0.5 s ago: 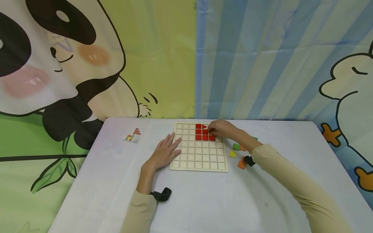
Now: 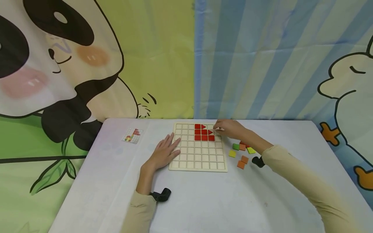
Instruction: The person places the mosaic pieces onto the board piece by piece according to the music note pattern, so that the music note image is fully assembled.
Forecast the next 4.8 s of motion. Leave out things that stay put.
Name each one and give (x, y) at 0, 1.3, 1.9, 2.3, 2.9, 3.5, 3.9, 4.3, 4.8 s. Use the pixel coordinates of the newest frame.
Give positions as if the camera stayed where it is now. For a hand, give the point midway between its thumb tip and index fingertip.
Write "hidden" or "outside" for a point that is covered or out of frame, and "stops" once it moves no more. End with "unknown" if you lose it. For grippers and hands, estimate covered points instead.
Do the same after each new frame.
red triangle tile: hidden (246, 135) (227, 135) (217, 137) stops
right hand: (215, 133) (246, 138) (227, 138) (215, 140) (215, 142) (226, 133) (250, 137) (247, 152) (243, 157)

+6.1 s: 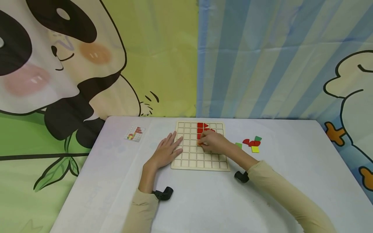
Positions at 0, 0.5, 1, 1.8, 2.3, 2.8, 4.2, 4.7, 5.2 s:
green square tile: (239, 145) (239, 145) (239, 145) (239, 146) (237, 143) (205, 150) (200, 149) stops
right hand: (198, 147) (199, 146) (236, 152) (240, 152) (237, 147) (205, 154) (250, 164) (247, 166) (248, 159)

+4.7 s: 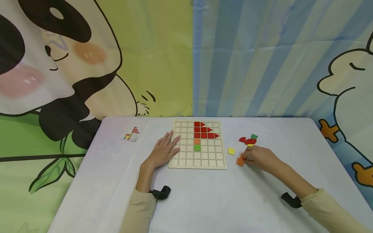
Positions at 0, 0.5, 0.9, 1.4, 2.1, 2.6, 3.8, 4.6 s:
orange square tile: (244, 156) (245, 152) (229, 153) (200, 156) (197, 155) stops
right hand: (244, 164) (244, 157) (228, 159) (199, 160) (194, 160) (199, 162) (243, 165) (245, 164)

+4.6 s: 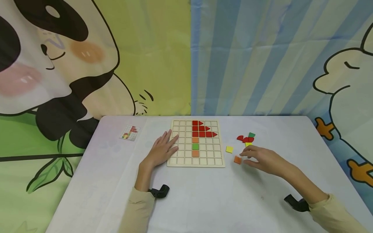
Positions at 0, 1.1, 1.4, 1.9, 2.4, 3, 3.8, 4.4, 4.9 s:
red quarter-circle tile: (251, 139) (254, 141) (253, 143) (222, 156) (198, 159) (194, 162) stops
right hand: (243, 162) (252, 145) (250, 147) (222, 159) (197, 165) (193, 163) (211, 182) (234, 167) (245, 156)

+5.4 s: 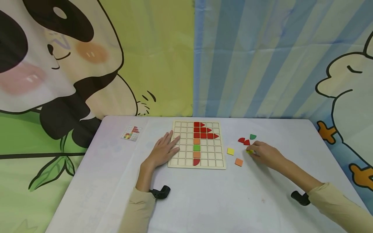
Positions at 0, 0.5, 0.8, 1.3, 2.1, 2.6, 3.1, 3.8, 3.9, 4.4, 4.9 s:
yellow square tile: (251, 151) (235, 152) (214, 157) (191, 161) stops
yellow square tile: (231, 151) (231, 151) (231, 151) (231, 151) (231, 151) (231, 151) (229, 151) (189, 155) stops
right hand: (248, 156) (235, 156) (213, 161) (192, 167) (190, 165) (227, 158) (227, 155) (187, 158) (187, 159) (201, 166) (237, 158)

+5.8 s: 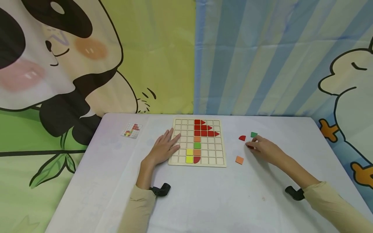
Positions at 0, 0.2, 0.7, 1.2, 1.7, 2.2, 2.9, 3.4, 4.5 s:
red quarter-circle tile: (249, 146) (249, 146) (207, 144) (189, 145) stops
red quarter-circle tile: (242, 138) (242, 138) (242, 138) (242, 138) (242, 138) (242, 138) (242, 138) (241, 139) (203, 143)
right hand: (248, 150) (247, 150) (203, 148) (186, 149) (187, 150) (203, 160) (224, 157) (240, 141) (201, 147)

